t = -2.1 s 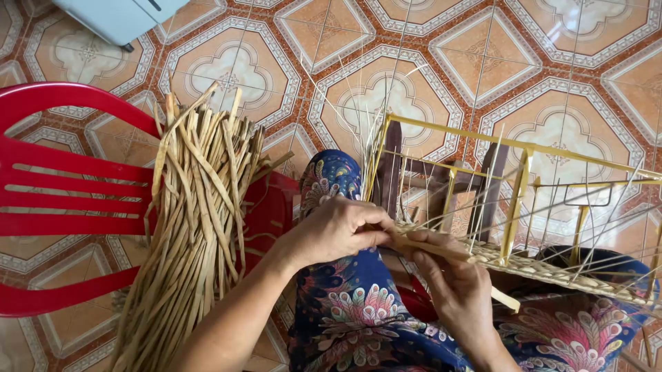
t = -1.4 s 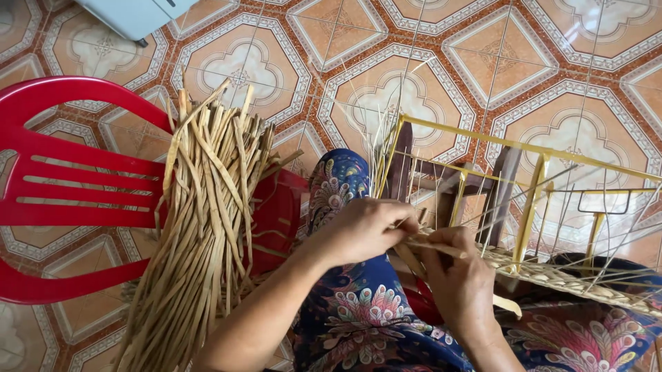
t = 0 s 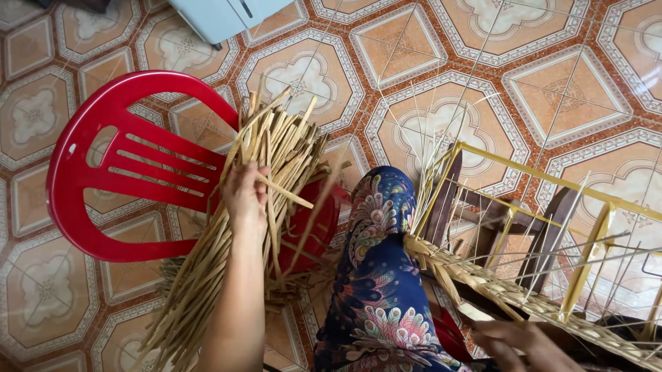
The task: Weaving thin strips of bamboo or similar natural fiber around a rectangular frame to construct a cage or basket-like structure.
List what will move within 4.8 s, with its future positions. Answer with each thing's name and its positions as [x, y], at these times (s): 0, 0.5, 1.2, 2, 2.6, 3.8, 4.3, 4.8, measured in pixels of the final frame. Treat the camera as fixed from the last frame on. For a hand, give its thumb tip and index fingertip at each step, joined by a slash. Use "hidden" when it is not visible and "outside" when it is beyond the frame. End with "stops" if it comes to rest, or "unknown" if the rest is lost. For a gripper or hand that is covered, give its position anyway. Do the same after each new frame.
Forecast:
long dried fiber strand: hidden [363, 264] [394, 361] [500, 349] hidden [584, 349] [578, 340] [583, 236]
short dried fiber piece: [281, 190] [295, 179] [315, 162] hidden hidden hidden hidden hidden
left hand: [256, 166]/[261, 167] [351, 253]/[362, 255] [309, 209]/[314, 207] [402, 314]/[399, 315] [451, 249]/[455, 237] [443, 248]/[441, 237] [446, 263]/[441, 260] [443, 252]/[442, 249]
right hand: [490, 339]/[482, 329] [399, 314]/[396, 283] [445, 335]/[438, 321] outside/[557, 352] outside/[508, 371] [449, 306]/[460, 296] outside/[481, 358] [531, 297]/[514, 294]

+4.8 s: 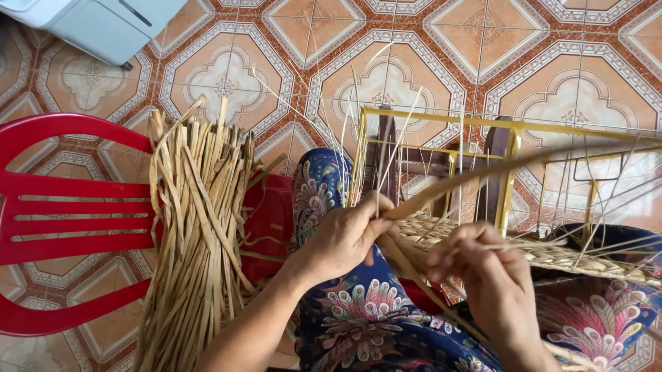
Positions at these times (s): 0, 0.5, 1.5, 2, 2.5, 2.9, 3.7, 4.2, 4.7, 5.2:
long dried fiber strand: [507, 165] [520, 170] [544, 275] [538, 294] [542, 280] [530, 286] [548, 262] [559, 281] hidden hidden
left hand: [387, 223]/[385, 220] [395, 218]/[394, 215] [379, 232]/[377, 219] [393, 215]/[392, 210] [404, 232]/[395, 226] [395, 235]/[401, 226] [410, 229]/[413, 226] [418, 241]/[416, 235] [414, 230]/[417, 226] [426, 260]/[423, 255]
right hand: [471, 242]/[456, 244] [426, 243]/[417, 206] [498, 263]/[498, 256] [420, 286]/[433, 274] [436, 288]/[425, 269] [456, 241]/[456, 236] [432, 238]/[432, 230] [431, 255]/[436, 238] [567, 312]/[534, 294] [614, 315]/[524, 290]

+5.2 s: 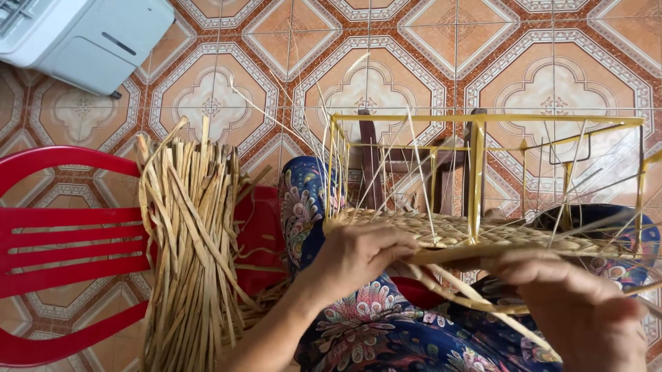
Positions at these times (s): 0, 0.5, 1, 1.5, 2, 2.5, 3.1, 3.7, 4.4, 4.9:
left hand: [408, 254]/[407, 250] [404, 269]/[411, 246] [390, 226]/[391, 222] [401, 238]/[398, 216] [413, 228]/[414, 219] [420, 251]/[425, 238] [416, 239]/[414, 231] [409, 243]/[416, 236] [419, 223]/[415, 220] [423, 229]/[424, 224]
right hand: [584, 290]/[501, 275] [453, 281]/[454, 269] [428, 249]/[420, 233] [435, 239]/[442, 235] [431, 263]/[443, 250] [428, 255]/[434, 233] [460, 270]/[465, 241] [414, 249]/[421, 242] [445, 271]/[434, 261] [448, 246]/[453, 230]

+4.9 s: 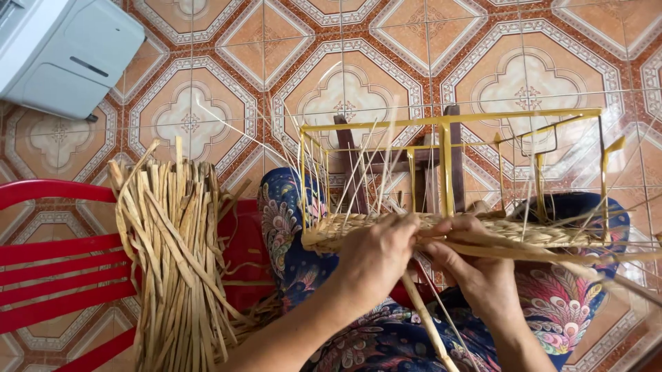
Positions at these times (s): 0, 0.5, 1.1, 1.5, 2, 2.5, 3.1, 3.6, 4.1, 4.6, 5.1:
left hand: [408, 233]/[409, 229] [425, 262]/[418, 240] [413, 223]/[406, 222] [415, 239]/[409, 237] [427, 232]/[424, 226] [426, 248]/[415, 237] [434, 254]/[443, 237] [437, 242]/[427, 235] [429, 218]/[424, 226] [427, 228]/[419, 237] [435, 254]/[431, 212]
right hand: [434, 248]/[437, 232] [433, 239]/[444, 236] [431, 330]/[434, 283] [468, 258]/[463, 237] [442, 245]/[454, 210] [442, 240]/[452, 234] [500, 298]/[482, 299] [473, 248]/[461, 221] [432, 193]/[435, 177] [443, 194]/[444, 176] [553, 204]/[563, 192]

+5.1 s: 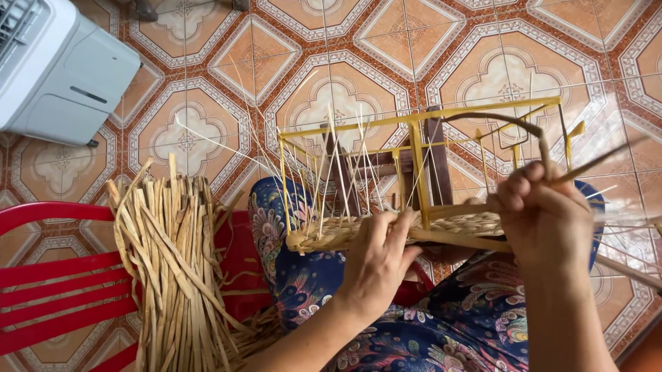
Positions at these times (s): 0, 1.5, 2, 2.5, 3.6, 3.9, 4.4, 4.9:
left hand: [419, 249]/[410, 209] [429, 232]/[428, 227] [435, 223]/[439, 224] [433, 248]/[435, 226] [350, 244]/[376, 235] [343, 245]/[355, 232] [421, 263]/[439, 243] [436, 237]/[432, 233]
right hand: [528, 189]/[535, 176] [469, 259]/[460, 230] [471, 237]/[480, 225] [474, 250]/[481, 249] [467, 251]/[473, 252] [476, 256]/[481, 257] [435, 306]/[467, 266] [515, 294]/[516, 282]

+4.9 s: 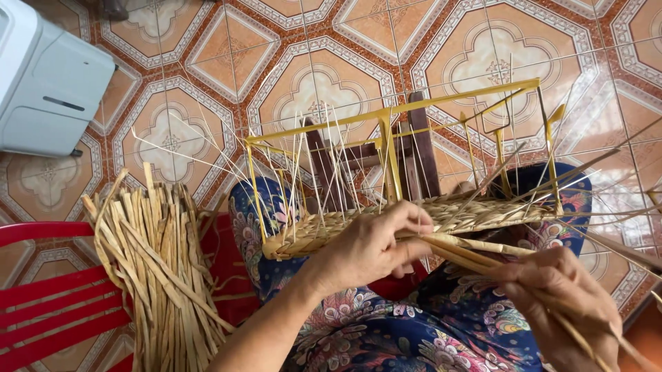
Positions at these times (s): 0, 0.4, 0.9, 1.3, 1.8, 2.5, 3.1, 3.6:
left hand: [420, 232]/[418, 228] [423, 232]/[415, 222] [430, 219]/[430, 215] [424, 233]/[422, 209] [434, 228]/[437, 218] [433, 223]/[434, 221] [428, 214]/[429, 214] [445, 221]/[446, 222]
right hand: [502, 285]/[501, 274] [469, 252]/[460, 225] [444, 239]/[452, 202] [446, 226]/[455, 218] [489, 266]/[477, 257] [470, 287]/[456, 264] [462, 245]/[457, 216] [457, 228]/[474, 221]

